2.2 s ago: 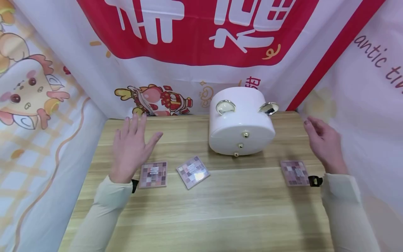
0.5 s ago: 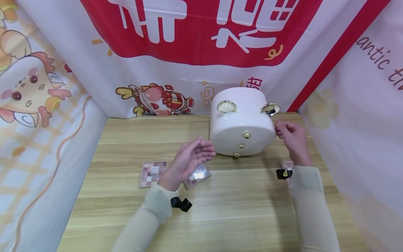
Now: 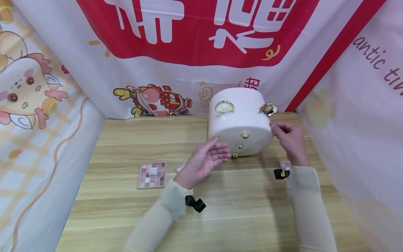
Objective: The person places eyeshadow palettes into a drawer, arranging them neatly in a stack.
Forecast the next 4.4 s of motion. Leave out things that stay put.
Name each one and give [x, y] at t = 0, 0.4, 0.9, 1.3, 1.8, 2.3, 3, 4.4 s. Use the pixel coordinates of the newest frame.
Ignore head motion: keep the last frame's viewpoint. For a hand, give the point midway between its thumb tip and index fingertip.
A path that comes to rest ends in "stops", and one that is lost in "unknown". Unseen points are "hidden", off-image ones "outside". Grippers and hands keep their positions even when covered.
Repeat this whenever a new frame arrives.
white drawer with gold knob: [242, 133] [242, 133] [242, 133] [243, 134] [243, 134] [243, 137] [244, 145] [245, 150]
left hand: [219, 142] [232, 141] [239, 138] [242, 135] [242, 136] [242, 143] [243, 159] [244, 169]

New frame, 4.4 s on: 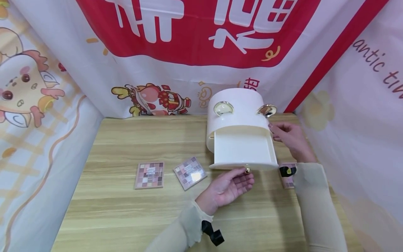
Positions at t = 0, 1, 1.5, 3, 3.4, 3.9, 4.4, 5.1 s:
square pink eyeshadow palette: [190, 173] [190, 173] [190, 173] [190, 173] [190, 173] [189, 173] [184, 163] [180, 155]
left hand: [243, 170] [218, 178] [196, 173] [180, 176] [180, 177] [180, 175] [175, 166] [168, 158]

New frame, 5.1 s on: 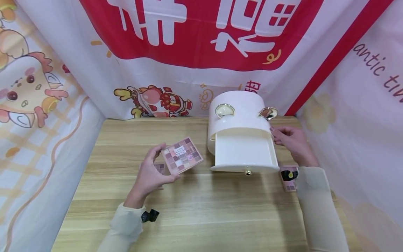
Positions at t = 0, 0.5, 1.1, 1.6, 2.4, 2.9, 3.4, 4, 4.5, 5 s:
square pink eyeshadow palette: [182, 156] [189, 152] [201, 147] [220, 149] [239, 147] [243, 147] [243, 144] [241, 148] stops
left hand: [170, 159] [174, 154] [187, 149] [204, 149] [225, 147] [232, 144] [235, 144] [233, 142] [222, 139] [207, 140]

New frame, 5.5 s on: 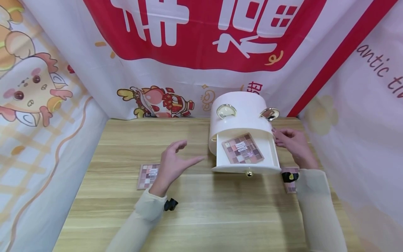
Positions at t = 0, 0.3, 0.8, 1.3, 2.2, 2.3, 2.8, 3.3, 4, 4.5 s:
square pink eyeshadow palette: [151, 176] [151, 176] [151, 176] [151, 176] [151, 176] [152, 176] [152, 176] [152, 176] [157, 164] [162, 159]
left hand: [192, 148] [182, 154] [169, 162] [161, 170] [149, 180] [149, 181] [152, 183] [149, 179] [151, 169] [155, 163]

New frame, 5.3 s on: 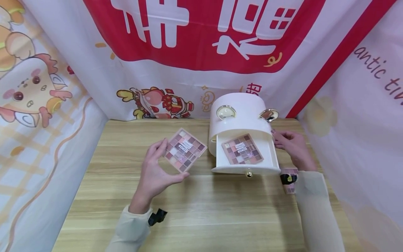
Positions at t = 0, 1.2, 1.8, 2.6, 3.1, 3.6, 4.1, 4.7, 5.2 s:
square pink eyeshadow palette: [184, 150] [220, 151] [234, 150] [242, 145] stops
left hand: [175, 155] [210, 154] [223, 150] [237, 147] [238, 147] [235, 146] [235, 143] [225, 132] [215, 122]

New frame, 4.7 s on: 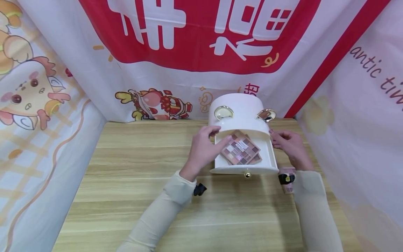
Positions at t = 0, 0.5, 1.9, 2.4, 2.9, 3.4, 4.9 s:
left hand: [223, 133] [213, 122] [216, 124] stops
right hand: [267, 133] [268, 133] [278, 139] [287, 153] [295, 168] [297, 181] [291, 190]

